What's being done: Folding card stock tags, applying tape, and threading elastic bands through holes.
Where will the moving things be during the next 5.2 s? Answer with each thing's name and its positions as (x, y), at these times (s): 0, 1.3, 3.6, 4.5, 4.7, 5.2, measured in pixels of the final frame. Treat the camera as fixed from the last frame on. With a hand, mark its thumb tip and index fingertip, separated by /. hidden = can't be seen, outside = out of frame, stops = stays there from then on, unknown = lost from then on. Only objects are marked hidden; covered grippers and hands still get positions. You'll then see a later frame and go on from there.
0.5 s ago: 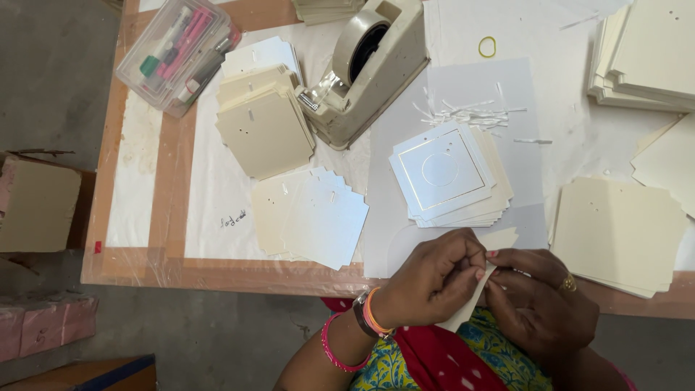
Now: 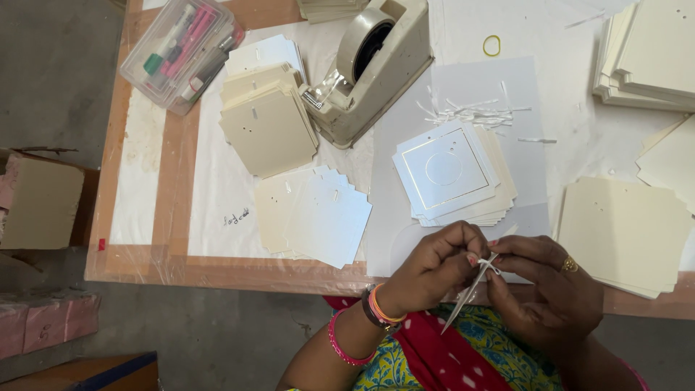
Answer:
cream card tag with gold frame: (474, 285) (500, 313) (431, 274) (423, 243) (416, 269) (442, 263)
small bunch of cream card tags: (673, 163) (673, 163) hidden (463, 211) (478, 218) (452, 260)
left hand: (472, 260)/(478, 259) (460, 291)/(477, 267) (389, 256)/(395, 237) (389, 239)/(390, 224) (388, 266)/(384, 260) (411, 252)/(386, 214)
right hand: (487, 266)/(500, 256) (514, 286)/(496, 266) unknown

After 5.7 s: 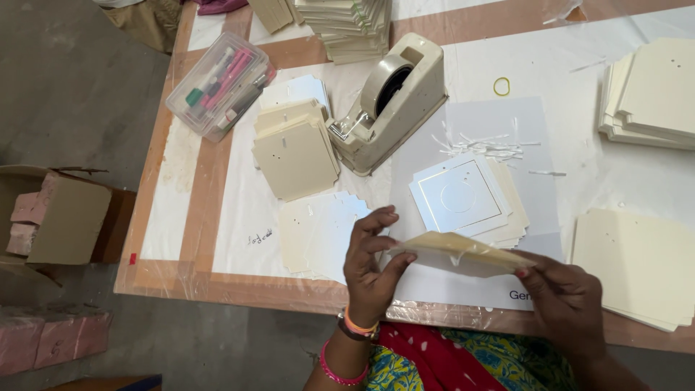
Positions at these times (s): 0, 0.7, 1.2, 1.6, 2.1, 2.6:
cream card tag with gold frame: (454, 258) (478, 275) (264, 254) (373, 235) (442, 229) (440, 231)
small bunch of cream card tags: (460, 251) (486, 266) (259, 244) (368, 225) (439, 219) (436, 222)
left hand: (417, 258)/(398, 247) (443, 261)/(429, 236) (231, 259)/(224, 250) (339, 227)/(338, 222) (413, 214)/(416, 204) (408, 217)/(411, 208)
right hand: (524, 270)/(516, 256) (521, 279)/(521, 259) (483, 304)/(474, 276) (528, 249)/(548, 216) (492, 214)/(515, 182) (607, 282)/outside

